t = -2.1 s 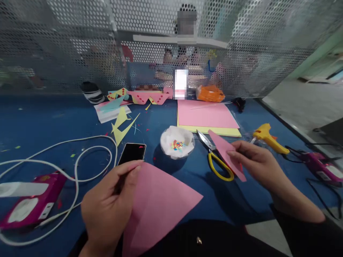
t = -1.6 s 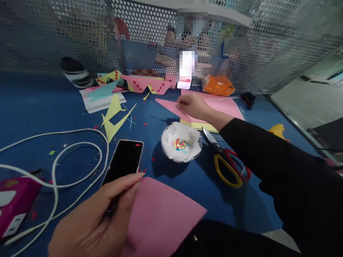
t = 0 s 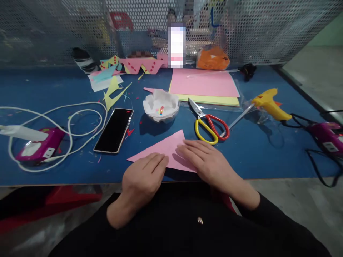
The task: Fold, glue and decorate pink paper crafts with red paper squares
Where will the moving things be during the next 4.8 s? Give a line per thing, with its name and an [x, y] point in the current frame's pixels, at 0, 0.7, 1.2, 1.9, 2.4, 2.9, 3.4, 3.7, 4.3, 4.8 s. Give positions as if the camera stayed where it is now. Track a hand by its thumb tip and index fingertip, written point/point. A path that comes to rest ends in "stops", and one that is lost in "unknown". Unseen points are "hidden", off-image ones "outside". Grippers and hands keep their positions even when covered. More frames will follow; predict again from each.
large pink paper triangle: [169, 150] [168, 145] [169, 143] [170, 143] [170, 143] [170, 144] [176, 141] [176, 140] [176, 143] [171, 146]
left hand: [164, 164]/[169, 159] [149, 155]/[149, 158] [153, 146]/[148, 152] [153, 145]/[148, 151] [155, 145]/[148, 152] [155, 146]/[148, 152] [161, 150]/[171, 144] [167, 155]/[180, 147] [176, 164]/[182, 149] [165, 170]/[167, 152]
right hand: [193, 157]/[179, 150] [183, 144]/[185, 137] [184, 141]/[186, 134] [187, 140]/[188, 132] [187, 139]/[189, 132] [187, 139]/[188, 135] [186, 141]/[188, 136] [187, 141]/[188, 136] [195, 154]/[193, 140] [181, 170]/[180, 151]

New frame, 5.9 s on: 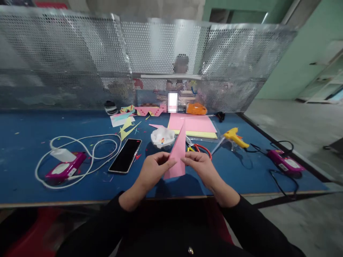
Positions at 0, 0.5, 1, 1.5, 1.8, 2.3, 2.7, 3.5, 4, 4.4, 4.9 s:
large pink paper triangle: [177, 155] [179, 164] [174, 153] [183, 126] [165, 123] [160, 122] [156, 122] [162, 123] [162, 124] stops
scissors with red and yellow handles: [193, 146] [193, 146] [193, 146] [193, 146] [193, 146] [191, 146] [199, 128] [198, 128] stops
left hand: [176, 159]/[174, 160] [174, 167]/[169, 174] [157, 135]/[158, 135] [174, 125]/[174, 134] [176, 126]/[173, 130] [169, 127]/[168, 130] [166, 126]/[166, 129] [173, 129]/[172, 132] [175, 130]/[173, 133] stops
right hand: [180, 157]/[177, 160] [188, 144]/[188, 146] [194, 143]/[196, 145] [199, 118]/[199, 121] [187, 133]/[186, 133] [196, 155]/[193, 147] [191, 133]/[193, 127] [187, 131]/[192, 125] [186, 133]/[191, 125] stops

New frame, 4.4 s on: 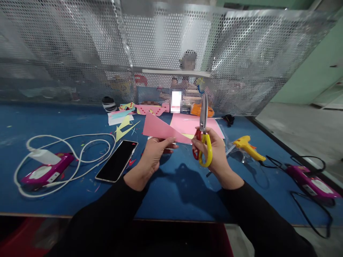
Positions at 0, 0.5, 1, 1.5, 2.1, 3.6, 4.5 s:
large pink paper triangle: [160, 128] [159, 129] [148, 125] [141, 125] [151, 126] stops
scissors with red and yellow handles: [203, 133] [200, 135] [198, 138] [193, 147] [193, 150] [187, 149] [189, 151]
left hand: [177, 137]/[175, 139] [177, 138]/[175, 138] [166, 130]/[164, 132] [161, 127]/[158, 128] [170, 132]/[170, 135] [170, 134]/[167, 134] [171, 134]/[170, 135]
right hand: [191, 140]/[197, 129] [189, 141]/[194, 130] [191, 145]/[192, 131] [189, 157]/[189, 143] [187, 159]/[186, 144] [183, 160]/[183, 143] [184, 159]/[183, 149]

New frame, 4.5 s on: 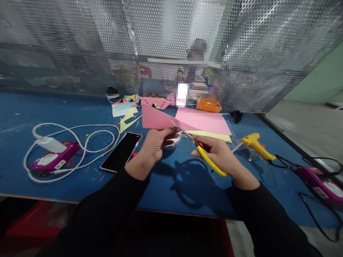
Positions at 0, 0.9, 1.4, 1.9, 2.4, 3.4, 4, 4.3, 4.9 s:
large pink paper triangle: [157, 119] [161, 116] [159, 122] [160, 122] [162, 124] [163, 126] [167, 130] stops
left hand: [177, 127]/[176, 128] [164, 114]/[160, 118] [162, 122]/[159, 121] [163, 123]/[159, 122] [167, 126]/[164, 125] [165, 125]/[163, 122] [169, 128]/[167, 127] [169, 129]/[167, 127] [169, 124]/[167, 126]
right hand: [189, 153]/[188, 143] [194, 151]/[195, 147] [193, 153]/[193, 146] [191, 155]/[191, 143] [190, 154]/[191, 148] stops

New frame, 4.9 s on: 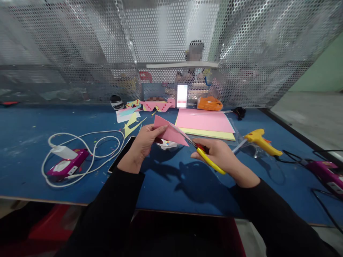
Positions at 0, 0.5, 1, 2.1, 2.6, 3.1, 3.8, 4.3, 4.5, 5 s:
large pink paper triangle: [169, 133] [173, 137] [172, 136] [174, 139] [174, 139] [175, 140] [176, 142] [175, 137] [163, 126] [154, 127]
scissors with red and yellow handles: [196, 146] [195, 147] [195, 146] [192, 146] [191, 146] [191, 146] [191, 146] [202, 139] [205, 135] [194, 168]
left hand: [169, 127]/[168, 129] [172, 131]/[172, 132] [169, 123]/[168, 128] [173, 124]/[170, 126] [172, 124]/[169, 126] [174, 125]/[172, 127] [175, 127]/[173, 128] [171, 124]/[167, 127] [155, 116]/[152, 119] [144, 117]/[148, 120]
right hand: [189, 154]/[191, 148] [188, 154]/[189, 144] [187, 152]/[191, 148] [193, 151]/[189, 146] [193, 152]/[188, 148] [194, 152]/[187, 144] [193, 151]/[186, 145] [194, 140]/[195, 136] [199, 142]/[203, 133] [201, 170]/[195, 163]

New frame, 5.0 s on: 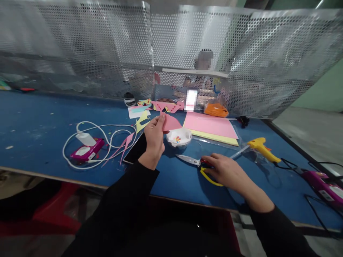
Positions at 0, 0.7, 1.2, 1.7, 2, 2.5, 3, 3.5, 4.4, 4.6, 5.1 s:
large pink paper triangle: [170, 124] [213, 139] [218, 160] [217, 160] [213, 160] [178, 159] [176, 158] [178, 157] [186, 150] [184, 155] [183, 163]
scissors with red and yellow handles: [201, 165] [201, 162] [201, 162] [201, 162] [201, 162] [201, 163] [217, 170] [213, 131] [215, 138] stops
thin pink paper offcut: [127, 141] [136, 128] [140, 121] [152, 116] [158, 114] stops
left hand: [164, 114]/[166, 117] [148, 128]/[143, 128] [144, 121]/[139, 126] unknown
right hand: [207, 167]/[201, 160] [209, 144]/[210, 152] [219, 162]/[217, 173] [219, 162]/[215, 169] [213, 165]/[211, 168] [215, 167]/[207, 159] [234, 180]/[219, 160] [211, 133]/[214, 130] [191, 161]/[192, 165] [191, 163]/[191, 167] [197, 178]/[192, 160]

